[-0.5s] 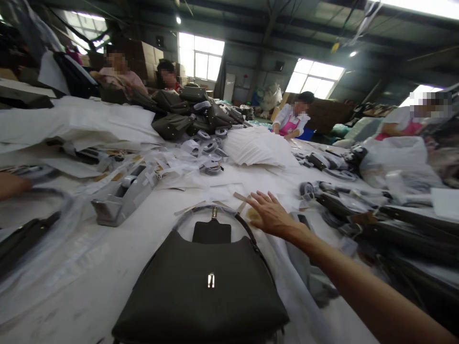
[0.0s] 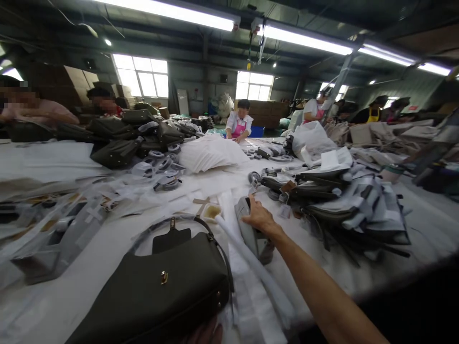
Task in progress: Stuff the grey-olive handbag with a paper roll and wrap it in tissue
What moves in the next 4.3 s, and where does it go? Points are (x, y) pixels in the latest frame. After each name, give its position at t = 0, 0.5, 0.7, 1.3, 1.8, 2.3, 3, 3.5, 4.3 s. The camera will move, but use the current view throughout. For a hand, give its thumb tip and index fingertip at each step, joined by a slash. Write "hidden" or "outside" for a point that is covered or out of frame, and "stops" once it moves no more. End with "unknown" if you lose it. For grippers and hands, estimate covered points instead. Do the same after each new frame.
grey-olive handbag: (161, 285) (161, 285) (161, 285) (161, 285) (161, 285) (161, 285) (158, 271) (175, 282) (183, 272)
grey tape dispenser: (254, 229) (290, 223) stops
white paper roll: (255, 265) (255, 265) (255, 265) (263, 264) (288, 252) (281, 255) stops
right hand: (244, 218)/(251, 195) (278, 211)/(287, 193) (268, 212)/(273, 194) (240, 232)/(233, 216) (254, 219)/(260, 207) (237, 263)/(229, 242) (260, 245)/(258, 249) (230, 255)/(223, 238) (221, 291)/(207, 276)

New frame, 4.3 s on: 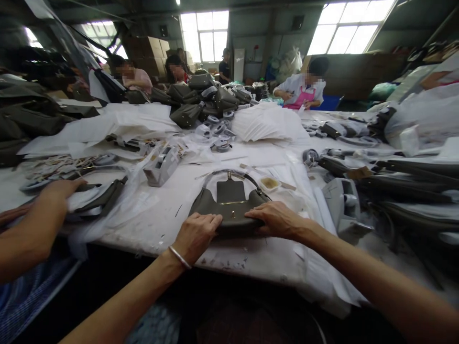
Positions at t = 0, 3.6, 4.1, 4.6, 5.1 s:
grey-olive handbag: (229, 208) (221, 204) (217, 215) (224, 212) (226, 214)
white tissue sheet: hidden (230, 221) (227, 216) (217, 214) (214, 213)
left hand: (214, 232)/(220, 220) (193, 194)/(205, 184) (216, 204)/(217, 195) (188, 203)/(199, 191) (183, 210)/(189, 196)
right hand: (257, 231)/(247, 218) (233, 209)/(251, 223) unknown

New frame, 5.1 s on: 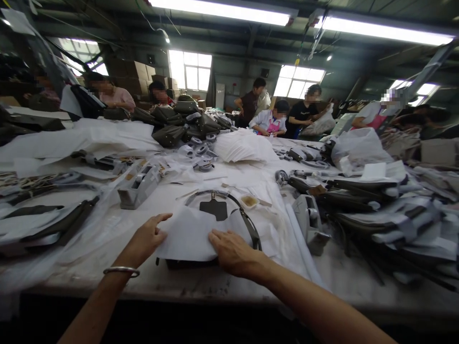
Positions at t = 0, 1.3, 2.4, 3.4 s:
white tissue sheet: (197, 234) (196, 237) (197, 234) (214, 237)
left hand: (164, 233)/(171, 217) (212, 242)/(215, 233) (226, 256)/(230, 245) (215, 254)/(217, 250)
right hand: (221, 253)/(209, 245) (215, 241)/(215, 246) (218, 231)/(212, 232) (222, 247)/(215, 256)

